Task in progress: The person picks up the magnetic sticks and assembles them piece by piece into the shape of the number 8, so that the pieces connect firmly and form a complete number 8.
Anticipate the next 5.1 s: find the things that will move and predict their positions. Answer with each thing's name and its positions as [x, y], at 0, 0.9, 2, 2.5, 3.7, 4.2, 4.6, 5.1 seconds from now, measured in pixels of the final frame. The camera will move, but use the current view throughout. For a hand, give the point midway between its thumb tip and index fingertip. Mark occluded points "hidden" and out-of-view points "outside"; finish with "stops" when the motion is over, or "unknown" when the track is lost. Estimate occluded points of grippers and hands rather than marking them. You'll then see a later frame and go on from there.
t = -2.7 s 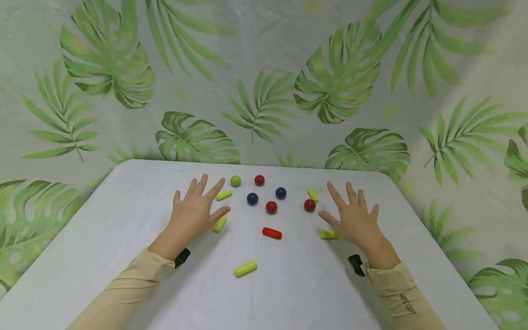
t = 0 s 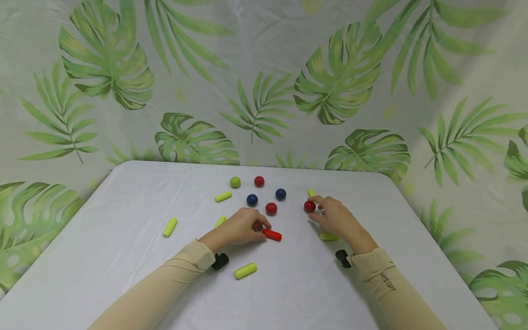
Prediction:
red magnetic ball: [309, 207] [309, 207] [311, 211] [310, 215] [293, 226] stops
right hand: [312, 207] [310, 207] [311, 211] [311, 214] [294, 225] stops

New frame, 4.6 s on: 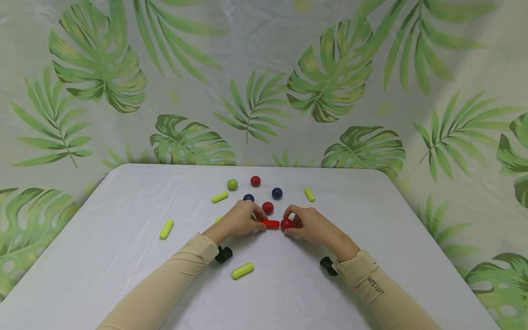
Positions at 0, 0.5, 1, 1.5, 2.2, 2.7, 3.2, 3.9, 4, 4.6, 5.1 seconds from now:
green magnetic ball: [232, 185] [232, 185] [232, 185] [232, 185] [232, 185] [233, 186] [233, 186] [232, 186] [232, 185] [234, 187] [238, 200]
left hand: [270, 225] [270, 225] [265, 219] [247, 192] [236, 180] [239, 182] [239, 185] [238, 185] [238, 184] [241, 187] [243, 200]

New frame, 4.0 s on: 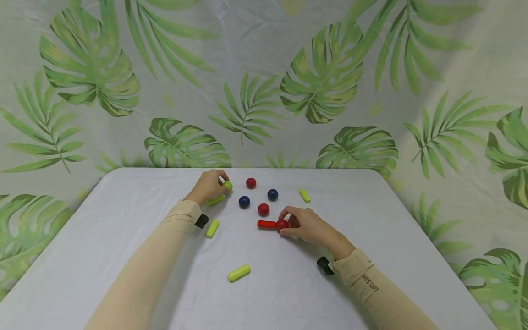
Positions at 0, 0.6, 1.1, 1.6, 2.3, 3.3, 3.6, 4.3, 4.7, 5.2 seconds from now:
green magnetic ball: [227, 187] [229, 189] [233, 202] [240, 215] [248, 223] stops
left hand: [233, 186] [236, 189] [239, 202] [246, 215] [253, 223] stops
right hand: [283, 226] [284, 226] [283, 226] [283, 226] [284, 226] [284, 225] [284, 225] [282, 228] [266, 244] [248, 268]

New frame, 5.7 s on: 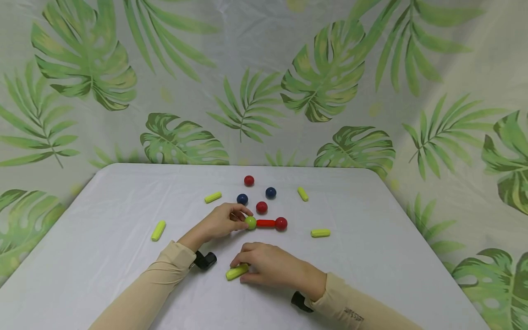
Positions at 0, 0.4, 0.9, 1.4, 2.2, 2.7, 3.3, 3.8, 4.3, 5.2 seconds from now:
yellow-green magnetic stick: [237, 271] [239, 273] [244, 267] [248, 254] [252, 241] stops
right hand: [241, 273] [243, 274] [250, 268] [253, 256] [255, 243] [254, 242] [254, 240] [255, 239] [261, 236] [285, 220]

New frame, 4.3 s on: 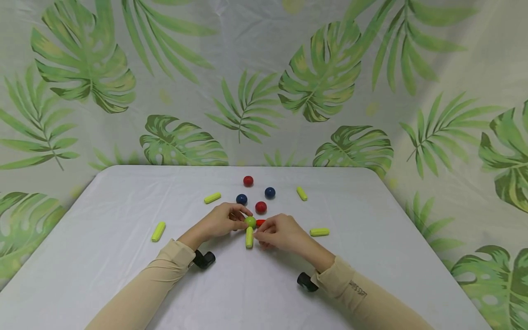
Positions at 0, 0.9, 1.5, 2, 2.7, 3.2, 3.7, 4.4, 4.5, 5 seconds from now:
right hand: [260, 235] [284, 220] [278, 222] [278, 223] unknown

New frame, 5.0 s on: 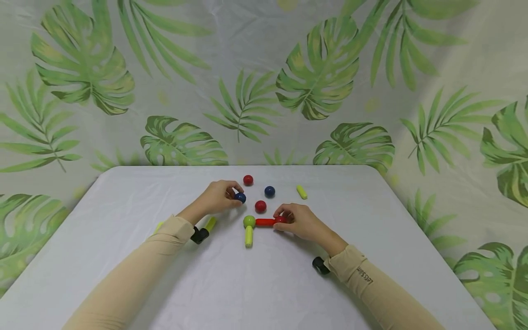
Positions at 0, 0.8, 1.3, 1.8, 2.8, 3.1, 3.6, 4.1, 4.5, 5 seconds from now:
blue magnetic ball: [240, 198] [238, 229] [242, 250] [245, 251] stops
left hand: [247, 198] [244, 230] [246, 250] [249, 253] stops
right hand: [277, 222] [278, 221] [277, 221] [277, 221] [277, 221] [277, 221] [277, 220] [288, 205] [299, 195] [307, 191]

